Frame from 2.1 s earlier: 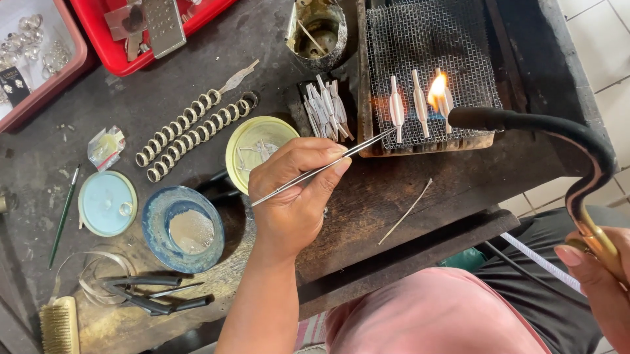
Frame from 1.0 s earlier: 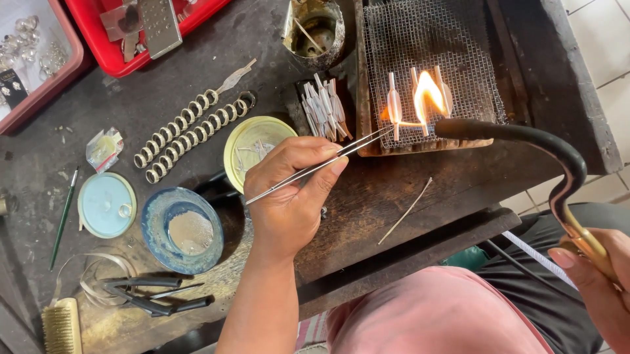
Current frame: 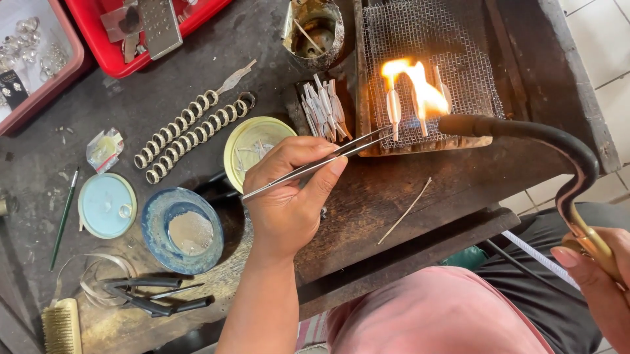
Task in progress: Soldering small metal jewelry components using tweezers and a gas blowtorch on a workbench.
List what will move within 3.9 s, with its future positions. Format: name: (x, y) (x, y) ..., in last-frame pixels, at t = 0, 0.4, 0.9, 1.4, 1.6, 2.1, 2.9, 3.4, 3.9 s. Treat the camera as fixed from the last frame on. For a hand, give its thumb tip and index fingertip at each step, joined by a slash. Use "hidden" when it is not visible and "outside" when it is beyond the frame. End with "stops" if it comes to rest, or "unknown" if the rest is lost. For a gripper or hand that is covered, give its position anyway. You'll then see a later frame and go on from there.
metal tweezers: (317, 164) (305, 156) (257, 146) (250, 147) (252, 147) (252, 138) (383, 263) (350, 266) (320, 217)
gas blowtorch with curved neck: (576, 150) (580, 149) (578, 162) (563, 93) (563, 98) (574, 120) (618, 215) outside outside
thin solder wire: (408, 211) (408, 211) (408, 211) (408, 211) (408, 211) (408, 211) (408, 211) (393, 196) (370, 109)
left hand: (341, 159)/(330, 157) (318, 153)/(311, 147) (269, 142)/(258, 137) (261, 143)/(251, 138) (263, 144)/(251, 137) (263, 137)/(251, 130) (404, 254)/(394, 245) (371, 252)/(369, 258) (329, 217)/(322, 210)
right hand: (561, 255)/(568, 241) (564, 255)/(569, 240) (578, 255)/(589, 236) (566, 215)/(575, 194) (564, 216)/(576, 197) (565, 229)/(568, 216) (609, 212)/(607, 244) outside (623, 253)/(611, 243)

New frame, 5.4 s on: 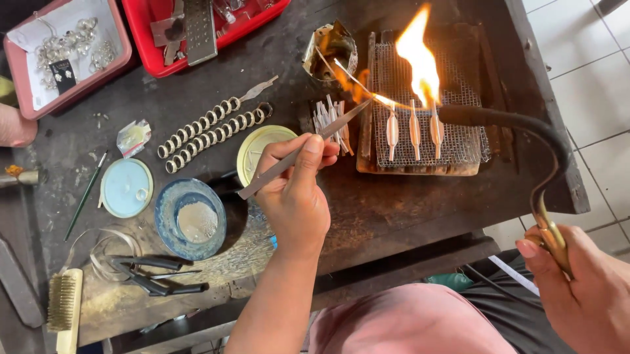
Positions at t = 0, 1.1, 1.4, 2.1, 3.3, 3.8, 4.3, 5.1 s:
metal tweezers: (306, 149) (299, 77) (285, 118) (299, 134) (303, 134) (303, 134) (293, 133) (287, 133)
gas blowtorch with curved neck: (551, 139) (591, 108) (594, 123) (585, 149) (567, 146) (571, 144) (573, 145) (579, 145)
thin solder wire: (368, 93) (363, 73) (361, 66) (364, 92) (366, 92) (366, 93) (350, 84) (344, 80)
left hand: (313, 141)/(314, 141) (312, 69)/(307, 66) (292, 112)/(294, 112) (303, 134)/(302, 135) (307, 134)/(306, 134) (306, 134)/(307, 135) (296, 134)/(293, 134) (293, 133)/(289, 135)
right hand: (530, 245)/(532, 241) (545, 236)/(545, 234) (564, 242)/(563, 238) (562, 248)/(575, 243) (550, 248)/(566, 234) stops

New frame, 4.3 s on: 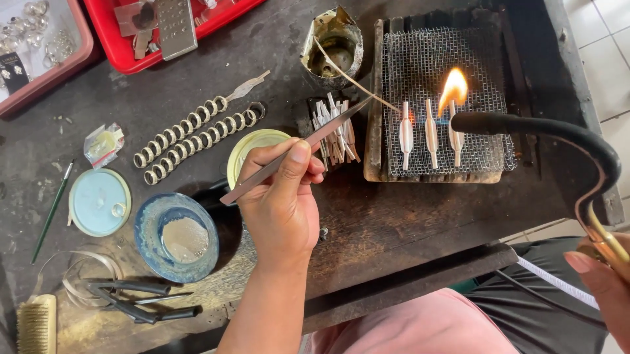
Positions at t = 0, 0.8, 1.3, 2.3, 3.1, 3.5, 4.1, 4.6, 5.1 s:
metal tweezers: (297, 149) (290, 151) (266, 137) (302, 147) (330, 169) (332, 170) (331, 173) stops
gas blowtorch with curved neck: (597, 147) (604, 147) (603, 72) (627, 159) outside outside (611, 164) (624, 163) (610, 172)
thin solder wire: (353, 82) (347, 79) (328, 57) (391, 72) (389, 109) (394, 111) (389, 116) stops
left hand: (301, 150)/(297, 151) (297, 150)/(293, 153) (276, 130)/(277, 130) (316, 141)/(313, 143) (332, 172)/(328, 170) (335, 173)/(329, 175) (332, 176)/(325, 177) stops
right hand: (572, 255)/(586, 241) (575, 259)/(589, 245) (597, 248)/(618, 264) (604, 274)/(610, 270) (609, 284)/(614, 276) (609, 274)/(618, 264) (599, 289)/(606, 285) (590, 293)/(606, 291) (587, 291)/(599, 290)

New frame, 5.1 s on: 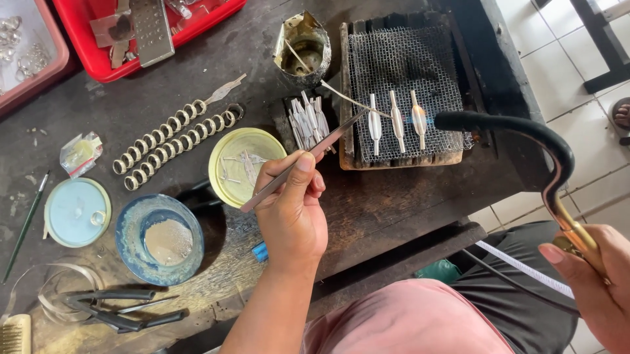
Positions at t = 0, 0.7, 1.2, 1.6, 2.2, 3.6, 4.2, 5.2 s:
metal tweezers: (305, 159) (306, 159) (312, 160) (320, 182) (330, 194) (309, 187) (311, 187) (315, 188)
gas blowtorch with curved neck: (552, 144) (554, 155) (549, 158) (545, 153) (539, 153) (565, 128) (545, 172) (542, 162)
thin solder wire: (354, 102) (357, 101) (365, 104) (375, 128) (388, 143) (364, 138) (367, 138) (372, 139)
left hand: (307, 161)/(304, 161) (309, 160)/(305, 160) (315, 164)/(309, 164) (324, 187)/(317, 186) (334, 199)/(327, 196) (315, 193)/(307, 188) (317, 192)/(308, 188) (320, 193)/(312, 188)
right hand: (544, 251)/(555, 250) (546, 260)/(555, 258) (544, 260)/(553, 258) (547, 257)/(554, 254) (548, 254)/(557, 242) (559, 240)/(569, 233) (558, 261)/(565, 251) (557, 254)/(566, 245)

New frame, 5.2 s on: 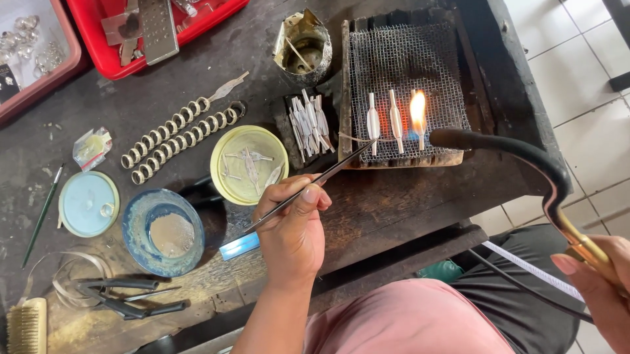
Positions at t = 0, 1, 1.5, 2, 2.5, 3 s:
gas blowtorch with curved neck: (548, 165) (544, 155) (543, 172) (545, 138) (562, 163) (536, 126)
right hand: (560, 262)/(571, 252) (551, 254)/(560, 244) (552, 267)/(560, 258) (549, 244)/(559, 244) (559, 268)/(564, 260) (544, 236)/(554, 236)

